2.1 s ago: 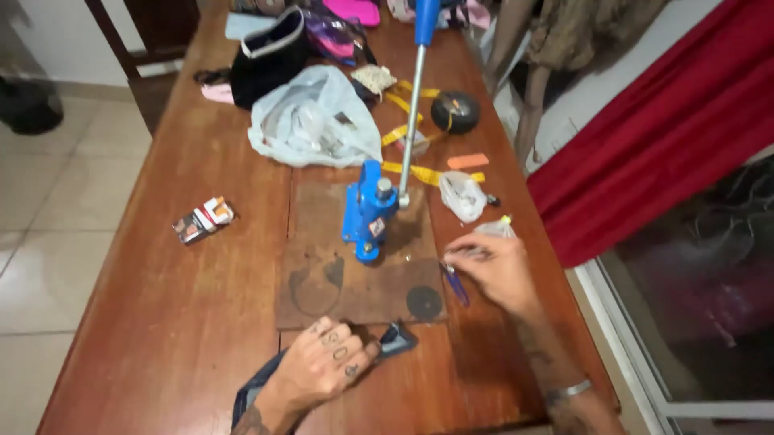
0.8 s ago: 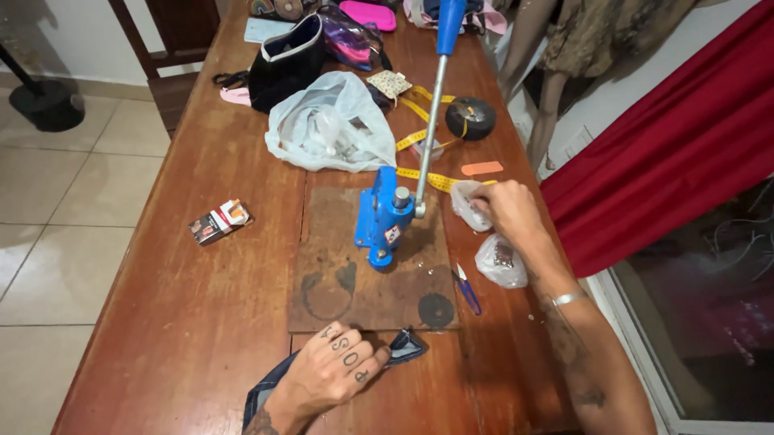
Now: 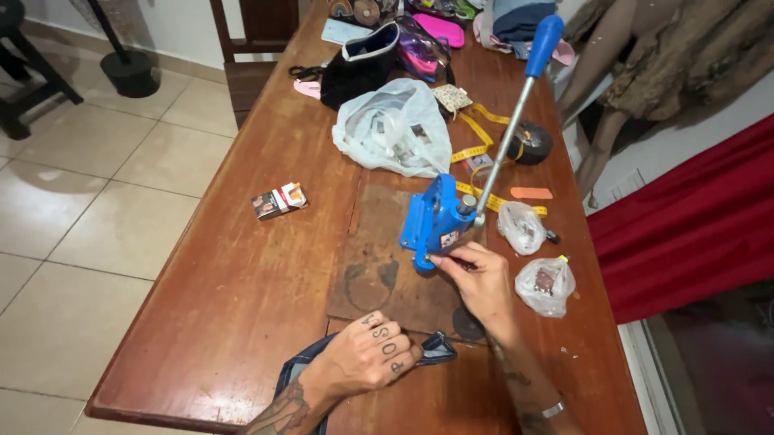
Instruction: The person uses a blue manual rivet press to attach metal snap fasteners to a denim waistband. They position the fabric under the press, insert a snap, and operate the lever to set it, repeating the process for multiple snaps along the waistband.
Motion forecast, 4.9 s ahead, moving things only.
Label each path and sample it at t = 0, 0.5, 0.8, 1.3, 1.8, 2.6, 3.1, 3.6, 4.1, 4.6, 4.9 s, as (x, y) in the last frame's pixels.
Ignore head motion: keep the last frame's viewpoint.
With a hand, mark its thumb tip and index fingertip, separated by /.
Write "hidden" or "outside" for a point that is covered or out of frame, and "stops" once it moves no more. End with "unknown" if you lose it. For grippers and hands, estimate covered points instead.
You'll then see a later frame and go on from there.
denim waistband: (429, 350) (432, 349) (432, 350) (431, 350) (419, 348) (325, 376) (390, 338) (409, 302) (411, 279) (345, 335) (345, 336)
left hand: (423, 344)/(410, 353) (416, 346)/(417, 349) (417, 349)/(417, 351) (415, 346)/(411, 354) (421, 342)/(411, 332) (414, 335)/(408, 326) (413, 323)/(415, 321) (412, 274)/(407, 284) (415, 256)/(408, 267) (421, 243)/(412, 256) (421, 243)/(413, 256)
right hand: (433, 259)/(438, 260) (428, 256)/(433, 261) (441, 259)/(453, 249) (426, 260)/(452, 251) (451, 289)/(448, 277) (424, 260)/(431, 261) (428, 329)/(425, 306) (436, 282)/(431, 285) (440, 261)/(439, 270) (442, 249)/(440, 259) (439, 250)/(437, 259)

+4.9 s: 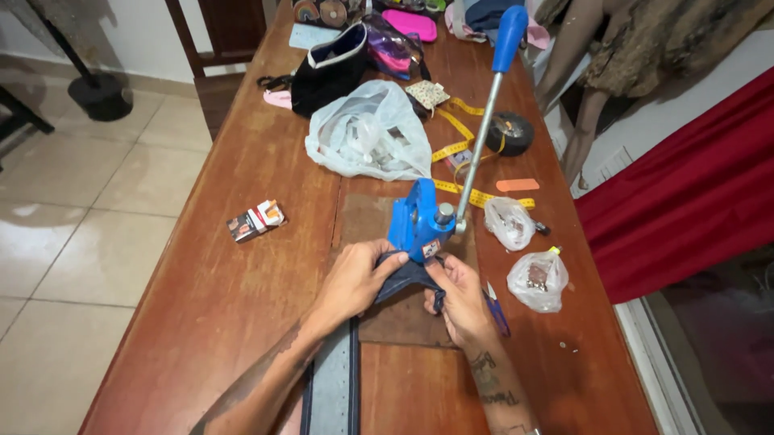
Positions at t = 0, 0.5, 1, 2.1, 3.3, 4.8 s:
left hand: (406, 254)/(399, 267) (403, 252)/(397, 265) (405, 257)/(390, 267) (398, 289)/(422, 282) (394, 284)/(421, 278) (394, 284)/(422, 274)
right hand: (426, 257)/(426, 266) (428, 256)/(425, 262) (422, 261)/(424, 272) (432, 274)/(429, 274) (470, 345)/(465, 344) (412, 258)/(408, 245)

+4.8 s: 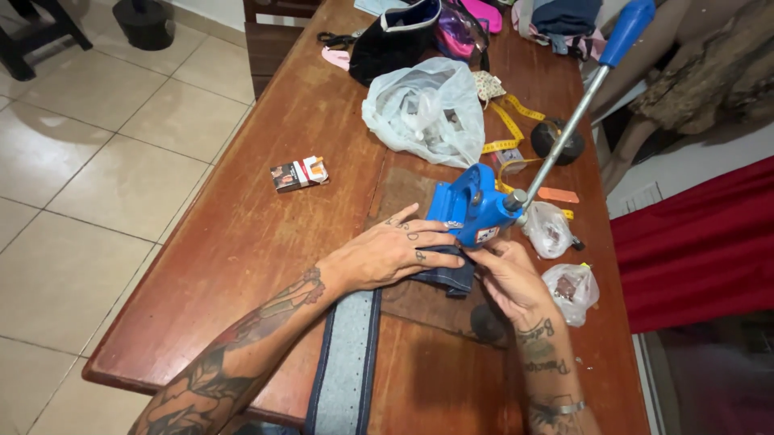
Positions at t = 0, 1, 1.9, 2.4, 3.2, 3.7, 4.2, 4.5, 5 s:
right hand: (455, 246)/(452, 233) (463, 244)/(467, 240) (467, 252)/(464, 249) stops

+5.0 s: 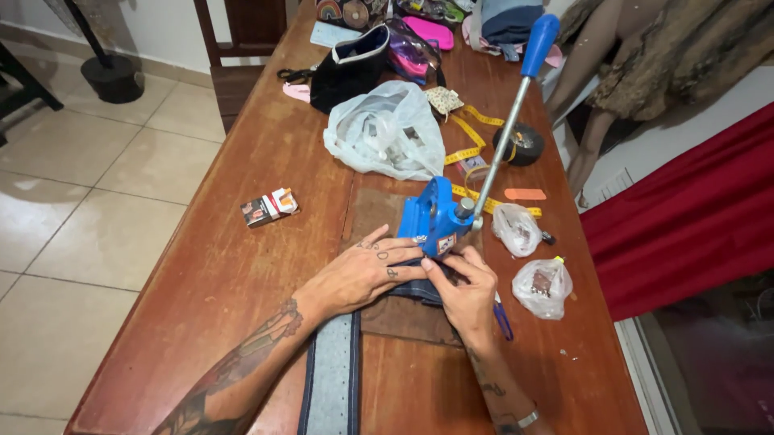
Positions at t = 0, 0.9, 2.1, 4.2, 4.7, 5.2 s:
blue-handled rivet press lever: (514, 111) (514, 111) (541, 215) (487, 305) (477, 311) (528, 203)
right hand: (427, 264)/(432, 260) (616, 47)/(580, 25) (663, 148)/(601, 213) (473, 346)/(508, 364) (461, 386)/(474, 434) (600, 157)/(580, 206)

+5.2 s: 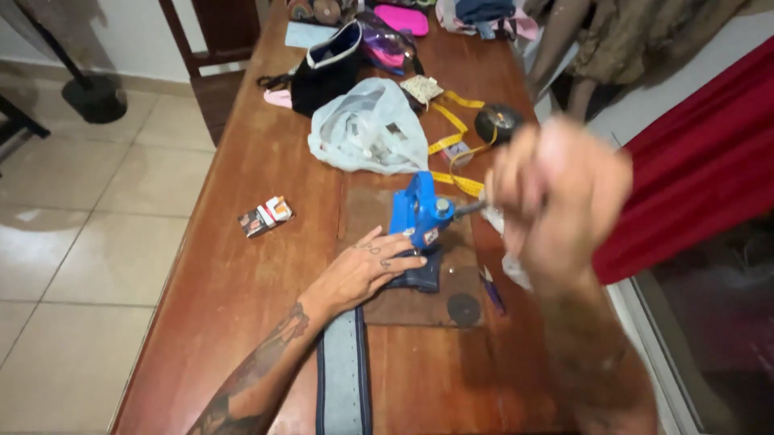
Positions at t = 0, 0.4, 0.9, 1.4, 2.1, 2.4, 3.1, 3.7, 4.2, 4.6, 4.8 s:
denim waistband: (343, 346) (346, 343) (360, 294) (363, 297) (393, 374) (396, 359) (392, 394) (410, 387) (418, 396) stops
blue-handled rivet press lever: (486, 203) (490, 104) stops
left hand: (399, 271)/(423, 262) (399, 273)/(424, 264) (375, 253)/(376, 225) (371, 280)/(361, 273) (376, 356)/(360, 369) (382, 343)/(370, 353) (393, 383)/(399, 382) (376, 410)/(391, 403) (375, 410)/(391, 399) (378, 409)/(394, 393) (380, 408)/(398, 394)
right hand: (545, 156)/(535, 198) outside/(484, 11) (438, 255)/(443, 246) (440, 256)/(437, 256) (444, 349)/(468, 327) (457, 349)/(466, 309) (432, 363)/(427, 322) (494, 399)/(475, 397) (485, 412)/(476, 412) (493, 415)/(485, 414) (488, 411)/(484, 414)

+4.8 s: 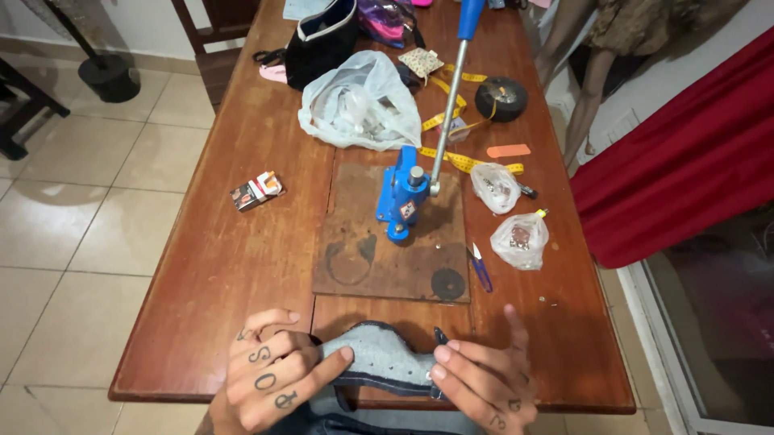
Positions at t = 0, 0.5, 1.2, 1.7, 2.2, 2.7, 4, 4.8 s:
denim waistband: (373, 358) (370, 354) (315, 323) (365, 322) (366, 330) (366, 315) (388, 339) (353, 338)
left hand: (327, 365)/(347, 354) (341, 357)/(343, 346) (261, 311)/(238, 313) (400, 291)/(400, 287) (395, 295)/(388, 302) (387, 290)/(379, 294) (390, 367)/(395, 353) (353, 358)/(358, 347)
right hand: (439, 375)/(434, 377) (437, 354)/(436, 338) (444, 304)/(459, 326) (416, 291)/(406, 293) (412, 306)/(407, 302) (409, 292)/(410, 294) (488, 283)/(499, 260) (488, 289)/(495, 278)

